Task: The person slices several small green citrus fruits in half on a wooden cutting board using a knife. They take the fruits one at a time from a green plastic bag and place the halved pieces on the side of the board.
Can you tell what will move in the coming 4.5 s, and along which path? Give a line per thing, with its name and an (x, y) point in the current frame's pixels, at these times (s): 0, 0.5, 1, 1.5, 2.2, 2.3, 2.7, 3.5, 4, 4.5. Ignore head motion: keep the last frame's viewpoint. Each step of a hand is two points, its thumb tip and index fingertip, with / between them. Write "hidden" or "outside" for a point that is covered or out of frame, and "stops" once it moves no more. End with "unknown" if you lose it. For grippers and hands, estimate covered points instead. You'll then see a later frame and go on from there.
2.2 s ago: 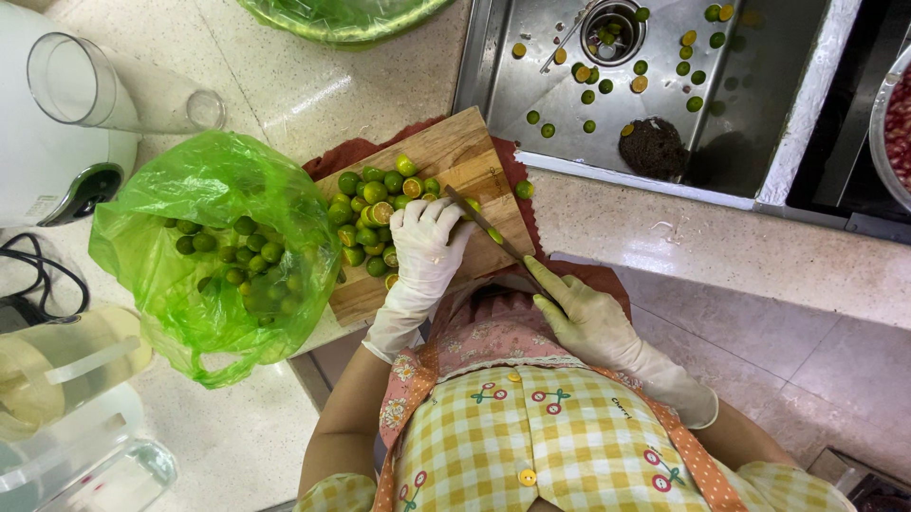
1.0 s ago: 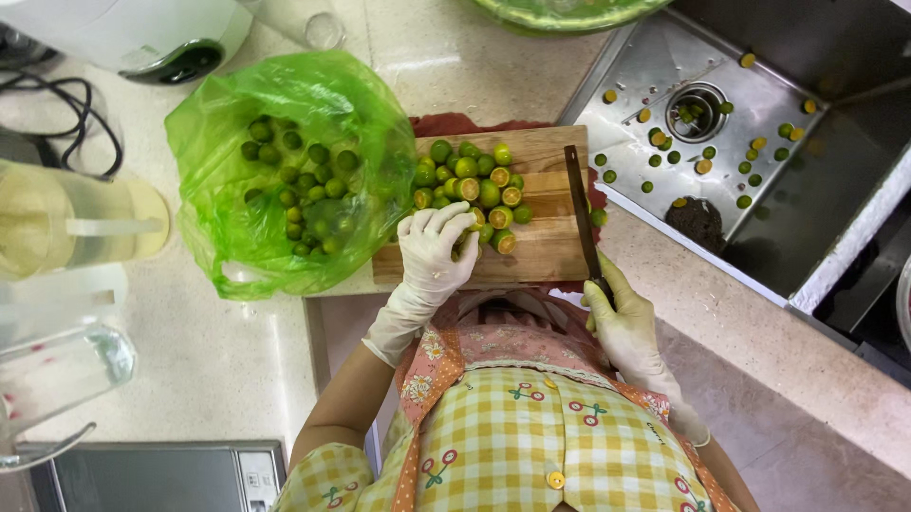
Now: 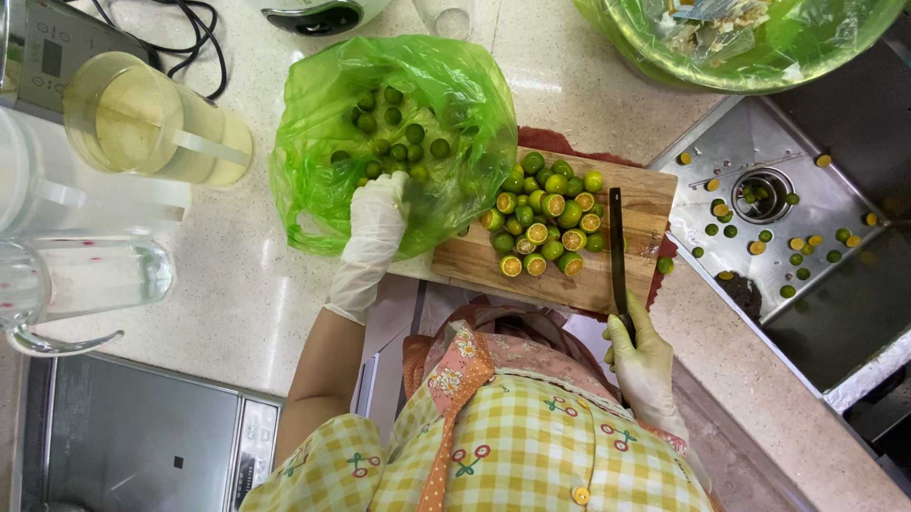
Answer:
dark-bladed kitchen knife: (619, 263) (629, 272) (637, 283) (628, 272) (625, 267) (624, 268) (619, 262) (624, 275) (631, 291) (629, 261)
small green citrus fruit: (397, 176) (572, 225) (623, 238) (619, 239) hidden hidden hidden hidden hidden hidden
small green citrus fruit: hidden hidden hidden hidden hidden hidden (415, 137) (571, 238) (616, 252) (615, 255)
left hand: (406, 202)/(402, 180) (562, 245)/(567, 211) (618, 249)/(624, 233) (613, 251)/(622, 233) (489, 207)/(482, 178) (423, 165)/(416, 149) (425, 147)/(425, 127) (560, 248)/(564, 224) (610, 265)/(618, 246) (608, 267)/(619, 248)
right hand: (609, 322)/(625, 292) (619, 331)/(634, 300) (635, 342)/(648, 306) (629, 332)/(631, 301) (617, 324)/(630, 295) (615, 327)/(630, 297) (611, 319)/(624, 290) (613, 328)/(628, 299) (629, 357)/(645, 318) (624, 313)/(639, 275)

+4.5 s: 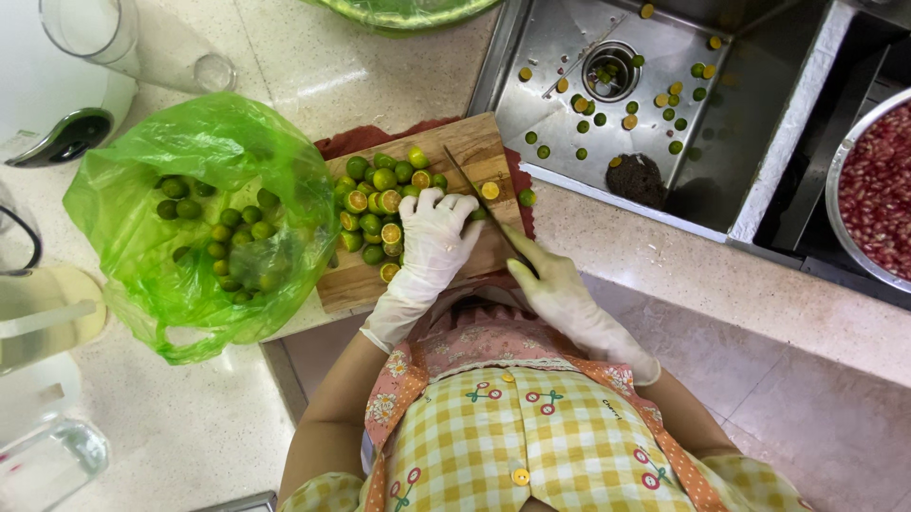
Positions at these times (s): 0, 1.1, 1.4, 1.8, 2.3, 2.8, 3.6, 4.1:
dark-bladed kitchen knife: (488, 212) (500, 215) (502, 211) (501, 213) (530, 210) (521, 231) (552, 203) (496, 215)
small green citrus fruit: hidden (259, 288) (259, 288) (257, 277) (458, 213) (489, 198) (415, 235) hidden
left hand: (480, 223)/(477, 203) (317, 290)/(304, 267) (300, 286)/(291, 271) (273, 279)/(246, 259) (462, 229)/(450, 205) (492, 211)/(483, 194) (422, 249)/(407, 233) (309, 263)/(292, 257)
right hand: (507, 261)/(503, 220) (516, 274)/(519, 244) (519, 273)/(524, 240) (517, 273)/(520, 240) (533, 262)/(540, 225) (543, 289)/(542, 249) (557, 266)/(562, 231) (513, 276)/(515, 242)

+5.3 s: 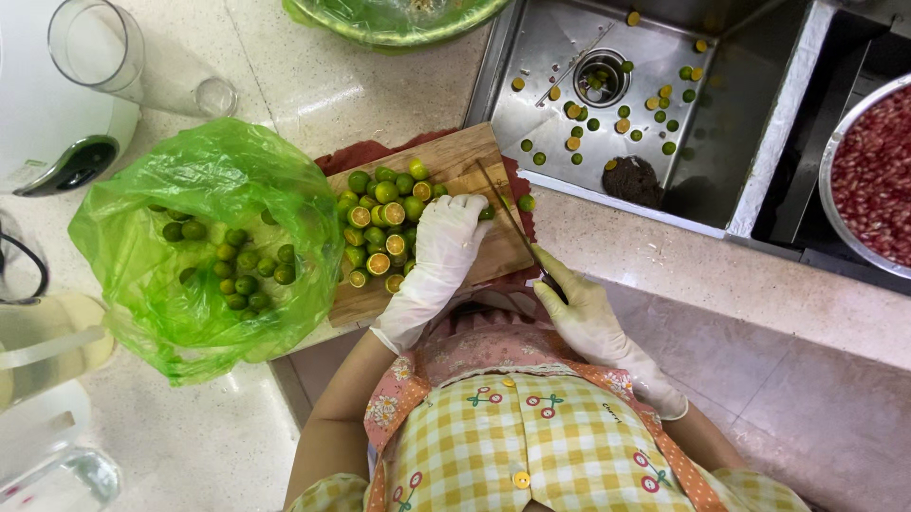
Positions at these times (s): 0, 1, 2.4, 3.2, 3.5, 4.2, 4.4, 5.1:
dark-bladed kitchen knife: (518, 230) (510, 232) (503, 225) (484, 226) (485, 226) (491, 221) (500, 224) (502, 243)
small green citrus fruit: hidden hidden hidden hidden hidden (246, 270) (275, 261) (465, 208)
left hand: (488, 224)/(483, 206) (480, 229)/(474, 202) (306, 271)/(283, 236) (213, 212)/(174, 203) (227, 214)/(210, 197) (260, 273)/(244, 259) (287, 277)/(268, 248) (467, 219)/(460, 203)
right hand: (535, 286)/(538, 245) (536, 282)/(529, 250) (517, 283)/(522, 249) (503, 284)/(507, 247) (507, 285)/(508, 246) (510, 284)/(511, 249) (515, 284)/(517, 248) (526, 302)/(525, 259)

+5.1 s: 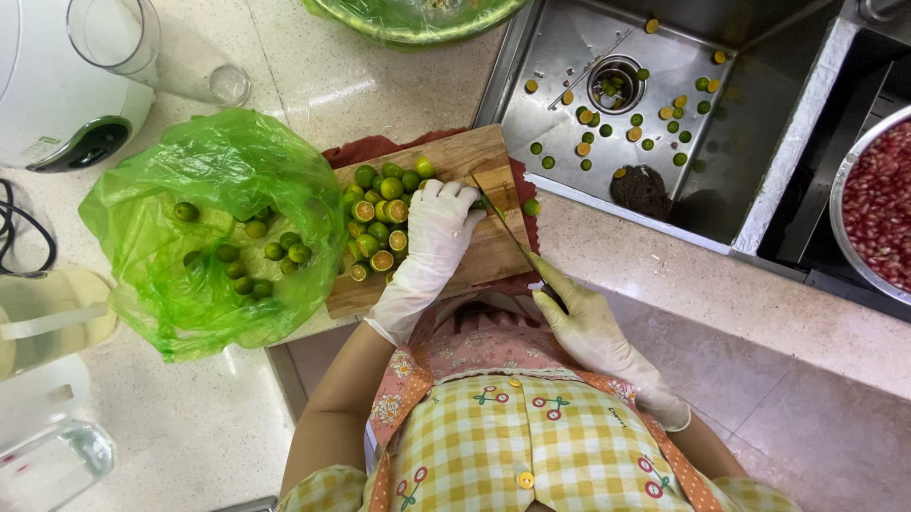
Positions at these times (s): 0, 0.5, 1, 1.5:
dark-bladed kitchen knife: (514, 239) (492, 215) (531, 220) (485, 174)
small green citrus fruit: (478, 202) (475, 206) (417, 198) hidden
thin citrus end slice: hidden hidden (521, 219) (469, 145)
left hand: (480, 214)/(473, 197) (478, 221)/(473, 204) (435, 201)/(425, 166) (447, 200)/(444, 168)
right hand: (536, 299)/(536, 256) (513, 269)/(511, 231) (538, 270)/(543, 231) (496, 237)/(516, 189)

